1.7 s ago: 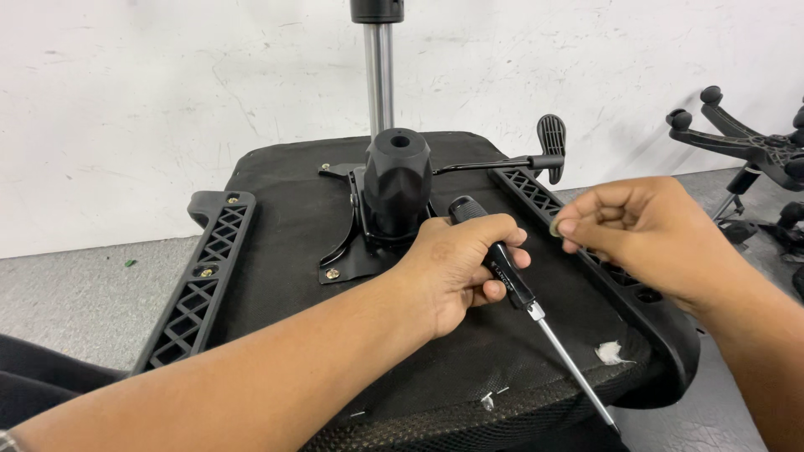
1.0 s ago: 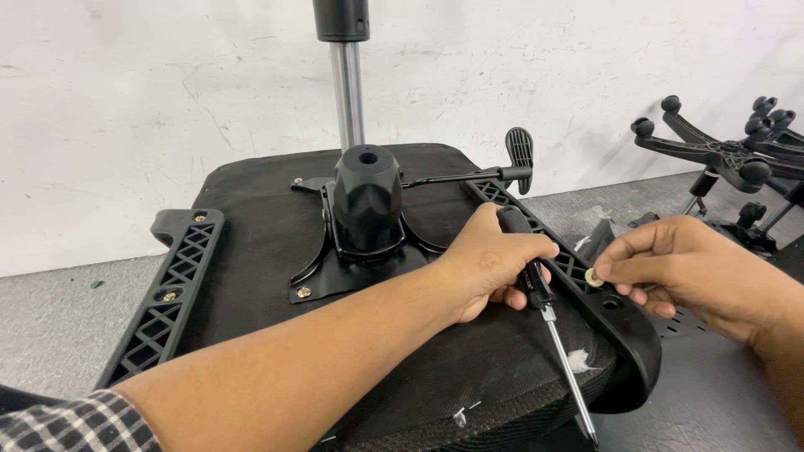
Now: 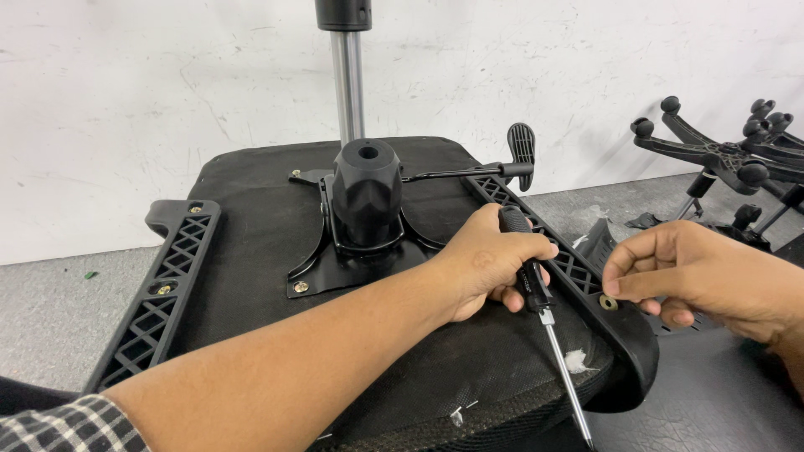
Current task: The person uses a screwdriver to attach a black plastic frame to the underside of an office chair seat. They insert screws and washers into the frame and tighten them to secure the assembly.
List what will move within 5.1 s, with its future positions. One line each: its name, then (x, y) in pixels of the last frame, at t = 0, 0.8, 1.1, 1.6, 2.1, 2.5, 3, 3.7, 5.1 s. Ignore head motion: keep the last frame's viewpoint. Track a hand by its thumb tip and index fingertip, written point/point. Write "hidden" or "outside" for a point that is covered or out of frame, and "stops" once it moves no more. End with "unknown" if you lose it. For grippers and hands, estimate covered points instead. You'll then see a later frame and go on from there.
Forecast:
black-handled screwdriver: (541, 306) (539, 304) (538, 295) (550, 241) (682, 192) (681, 203) (686, 213) (698, 206) (691, 212)
left hand: (553, 244)/(529, 233) (550, 245)/(527, 233) (543, 232)/(526, 231) (479, 196)/(511, 221) (593, 302)/(562, 272) (647, 363)/(583, 304) (660, 353)/(595, 287) (637, 346)/(597, 281) (624, 344)/(578, 285)
right hand: (614, 292)/(614, 287) (603, 290)/(603, 289) (600, 264)/(593, 262) (547, 258)/(530, 225) (707, 147)/(652, 190) (689, 167)/(651, 211) (689, 187)/(655, 214) (683, 207)/(666, 191) (670, 221)/(658, 212)

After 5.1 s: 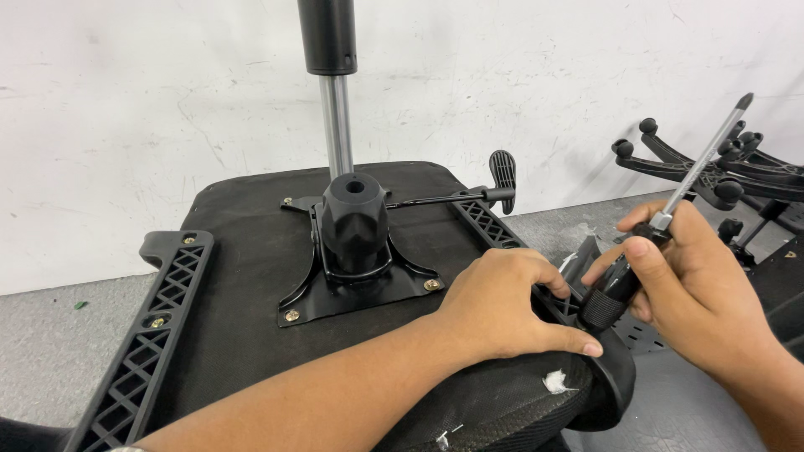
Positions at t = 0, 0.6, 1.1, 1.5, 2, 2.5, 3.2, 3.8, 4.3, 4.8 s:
black-handled screwdriver: (653, 232) (668, 217) (658, 251) (699, 209) (713, 208) (699, 241) (722, 266) (719, 240) (684, 230) (671, 226)
left hand: (595, 359)/(555, 302) (596, 355)/(579, 335) (593, 356)/(588, 338) (595, 366)/(587, 337) (596, 368)/(584, 335) (595, 366)/(581, 336) (593, 365)/(586, 335) (591, 363)/(582, 338) (589, 361)/(572, 339) (582, 359)/(570, 335)
right hand: (634, 240)/(625, 232) (661, 215)/(669, 174) (668, 231)/(622, 236) (685, 210)/(633, 232) (688, 214)/(660, 231) (663, 249)/(655, 240) outside/(698, 296) (765, 233)/(669, 276) (726, 221)/(649, 275) (704, 217)/(639, 271)

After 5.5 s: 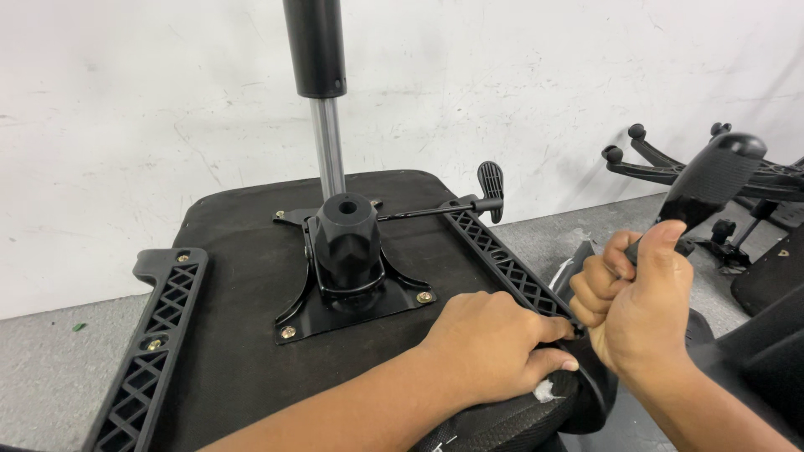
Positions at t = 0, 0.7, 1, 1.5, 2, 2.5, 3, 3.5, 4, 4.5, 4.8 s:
black-handled screwdriver: (660, 234) (676, 234) (687, 243) (656, 253) (689, 240) (656, 258) (630, 302) (618, 312) (607, 310) stops
left hand: (574, 368)/(564, 343) (570, 364)/(571, 342) (572, 365)/(572, 340) (571, 366)/(570, 344) (567, 355)/(565, 326) (570, 351)/(570, 340) (569, 349)/(570, 345) (565, 348)/(561, 350) (564, 349)/(550, 336) (568, 350)/(551, 334) (570, 347)/(553, 335)
right hand: (688, 223)/(629, 277) (739, 212)/(654, 269) (760, 232)/(663, 288) (720, 233)/(634, 286) (748, 203)/(668, 263) (650, 230)/(629, 274) (607, 323)/(604, 319) (586, 334)/(589, 328) (581, 334)/(578, 327) stops

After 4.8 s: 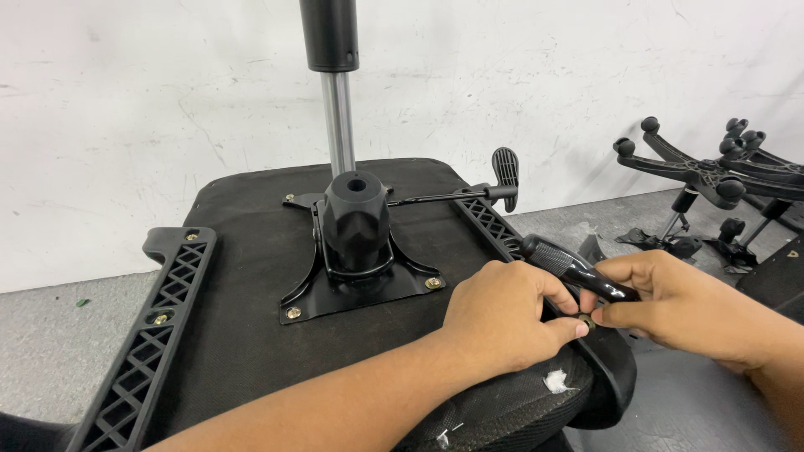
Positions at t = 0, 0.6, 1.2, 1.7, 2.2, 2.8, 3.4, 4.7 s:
black-handled screwdriver: (621, 294) (615, 293) (577, 241) (491, 214) (479, 211) (480, 208) (446, 188) (410, 174)
brass washer: (587, 321) (591, 322) (537, 278) (468, 243) (365, 161) (358, 169) stops
left hand: (585, 334)/(566, 322) (585, 327)/(577, 327) (530, 281)/(515, 287) (461, 250)/(453, 261) (358, 169)/(361, 174) (347, 176)/(348, 185) (348, 180)/(350, 192) (361, 180)/(356, 183)
right hand: (597, 320)/(592, 312) (597, 316)/(601, 316) (549, 253)/(547, 255) (466, 218)/(456, 218) (463, 203)/(446, 208) (463, 203)/(447, 210) (412, 198)/(411, 190) (368, 181)/(377, 188)

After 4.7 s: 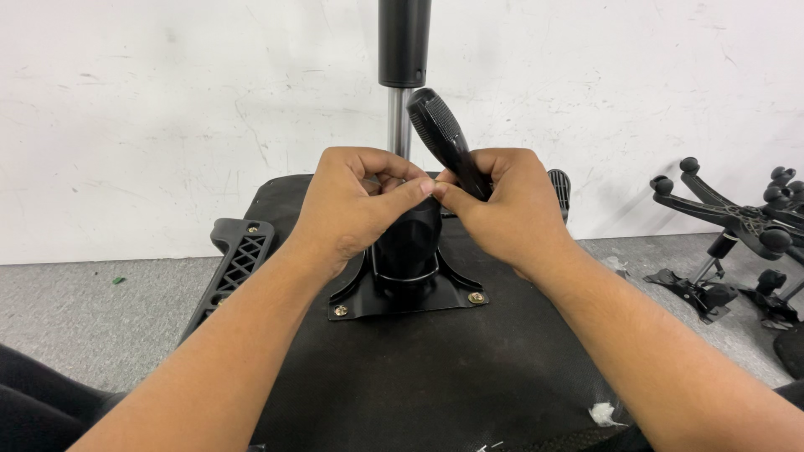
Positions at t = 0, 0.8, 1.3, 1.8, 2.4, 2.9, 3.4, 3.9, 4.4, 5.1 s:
black-handled screwdriver: (477, 188) (489, 198) (497, 219) (504, 217) (518, 214) (519, 204) (519, 221) (519, 214) (514, 227) (525, 225)
right hand: (436, 191)/(443, 198) (448, 196)/(447, 199) (478, 240)/(471, 230) (517, 237)/(499, 217) (548, 245)/(536, 225) (526, 222)/(527, 233) (546, 245)/(529, 266) (547, 243)/(531, 261) (533, 253)/(529, 276) (556, 269)/(543, 272)

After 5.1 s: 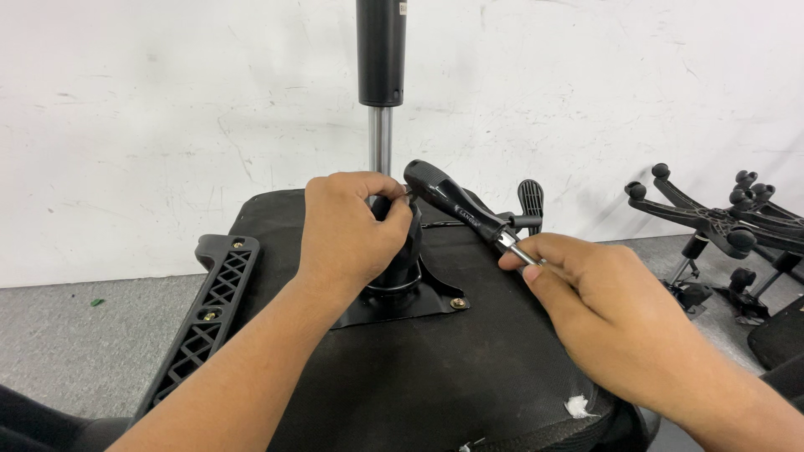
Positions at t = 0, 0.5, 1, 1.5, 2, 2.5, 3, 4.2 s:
black-handled screwdriver: (498, 234) (493, 234) (499, 207) (489, 228) (476, 232) (475, 231) (478, 228) (497, 209)
right hand: (528, 274)/(516, 278) (518, 260)/(513, 279) (520, 233)/(518, 268) (518, 251)/(507, 270) (502, 255)/(495, 284) (501, 251)/(491, 278) (504, 249)/(495, 278) (517, 239)/(504, 261)

